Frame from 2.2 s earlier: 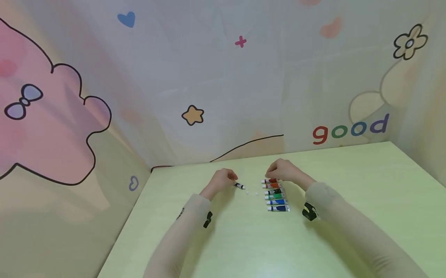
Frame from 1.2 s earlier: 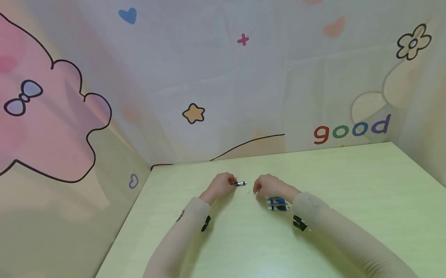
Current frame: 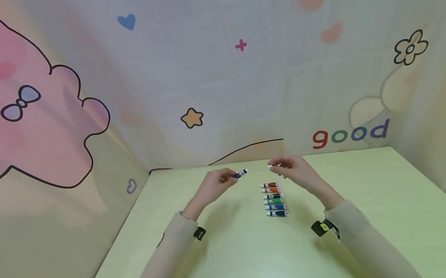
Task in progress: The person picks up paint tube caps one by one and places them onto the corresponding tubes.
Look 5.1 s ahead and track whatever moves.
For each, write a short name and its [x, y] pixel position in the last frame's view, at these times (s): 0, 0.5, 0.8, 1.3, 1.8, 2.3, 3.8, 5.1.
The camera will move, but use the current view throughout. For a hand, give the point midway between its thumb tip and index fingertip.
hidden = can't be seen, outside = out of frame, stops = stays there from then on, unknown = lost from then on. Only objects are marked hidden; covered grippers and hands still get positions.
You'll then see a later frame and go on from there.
purple paint tube: [240, 175] [243, 176] [247, 180] [248, 184] [248, 185] [247, 186] [250, 190] [251, 190]
small white tube cap: [270, 166] [268, 168] [268, 176] [265, 183] [263, 184] [262, 184] [264, 188] [265, 188]
left hand: [239, 176] [242, 176] [245, 181] [245, 183] [245, 184] [245, 185] [249, 188] [250, 188]
right hand: [268, 165] [268, 167] [268, 173] [267, 181] [264, 184] stops

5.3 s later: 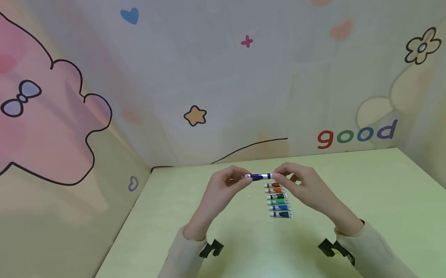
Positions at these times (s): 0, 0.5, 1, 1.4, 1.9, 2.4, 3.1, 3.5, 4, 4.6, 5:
purple paint tube: [259, 177] [266, 162] [270, 168] [271, 175] [272, 179] stops
small white tube cap: [274, 176] [277, 160] [278, 168] [281, 174] [280, 178] stops
left hand: [253, 174] [260, 161] [263, 166] [265, 172] [265, 175] [264, 176] [264, 175] [248, 162] [233, 164] [219, 175] [220, 180]
right hand: [272, 175] [275, 159] [278, 167] [280, 172] [280, 175] [279, 175] [280, 173] [281, 169] [275, 166] [257, 181] [250, 193]

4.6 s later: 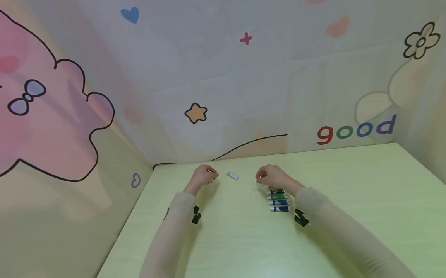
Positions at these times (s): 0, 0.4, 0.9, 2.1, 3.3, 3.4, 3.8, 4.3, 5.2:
white paint tube: [233, 175] [233, 175] [233, 175] [236, 173] [237, 153] [239, 159] [242, 181] [248, 190] [250, 196]
small white tube cap: [250, 192] [250, 192] [249, 192] hidden [270, 152] [270, 157] [274, 175] [270, 186] [265, 195]
left hand: [220, 172] [221, 177] [228, 175] [237, 173] [241, 153] [244, 159] [248, 178] [254, 187] [257, 193]
right hand: [257, 178] [250, 189] [248, 192] [251, 193] [268, 153] [269, 157] [273, 174] [270, 184] [267, 195]

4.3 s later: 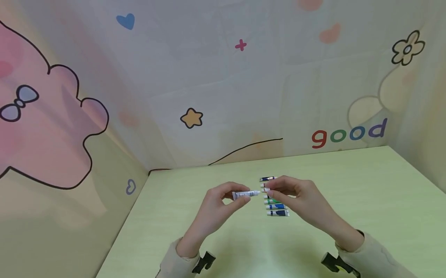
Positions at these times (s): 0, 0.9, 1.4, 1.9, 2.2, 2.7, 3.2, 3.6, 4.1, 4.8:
white paint tube: [245, 194] [247, 200] [247, 202] [248, 204] [248, 205] [249, 205] [250, 209] [250, 210] [252, 210] [250, 206]
small white tube cap: [267, 190] [262, 199] [263, 199] [262, 203] [265, 204] [264, 204] [267, 208] [266, 209] [268, 210] [267, 204]
left hand: [250, 190] [253, 197] [255, 199] [257, 201] [257, 202] [258, 202] [260, 205] [262, 207] [262, 207] [259, 204]
right hand: [266, 187] [264, 199] [263, 198] [264, 201] [266, 202] [265, 204] [266, 208] [266, 209] [268, 205] [265, 206]

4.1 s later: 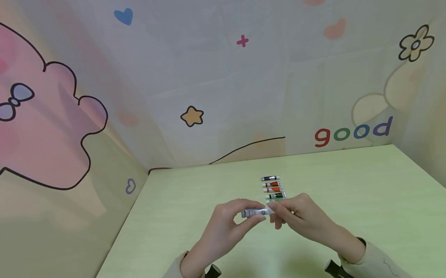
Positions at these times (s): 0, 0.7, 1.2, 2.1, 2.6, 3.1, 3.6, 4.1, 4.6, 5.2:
white paint tube: [254, 212] [252, 208] [251, 208] [254, 205] [252, 203] [254, 206] [265, 180] [265, 151] [262, 151] [261, 148]
small white tube cap: [271, 212] [269, 206] [269, 206] [271, 201] [268, 201] [268, 205] [279, 179] [276, 150] [272, 148] hidden
left hand: [265, 209] [262, 206] [261, 205] [260, 203] [257, 202] [259, 203] [254, 179] [256, 151] [254, 149] [253, 147]
right hand: [271, 207] [268, 208] [269, 206] [271, 201] [268, 199] [267, 204] [276, 181] [273, 152] [271, 149] [268, 147]

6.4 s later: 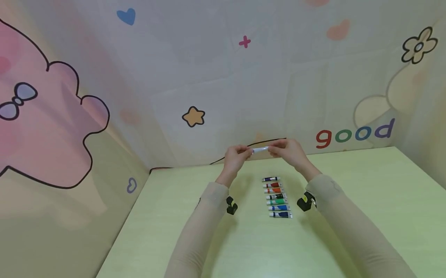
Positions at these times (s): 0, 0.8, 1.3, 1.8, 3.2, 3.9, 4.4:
white paint tube: [260, 150] [261, 153] [262, 155] [264, 157] [265, 162] [267, 165] [266, 166]
left hand: [253, 149] [253, 151] [255, 154] [257, 156] [258, 160] stops
right hand: [268, 147] [268, 150] [270, 153] [272, 155] [273, 159] [274, 162] [274, 162]

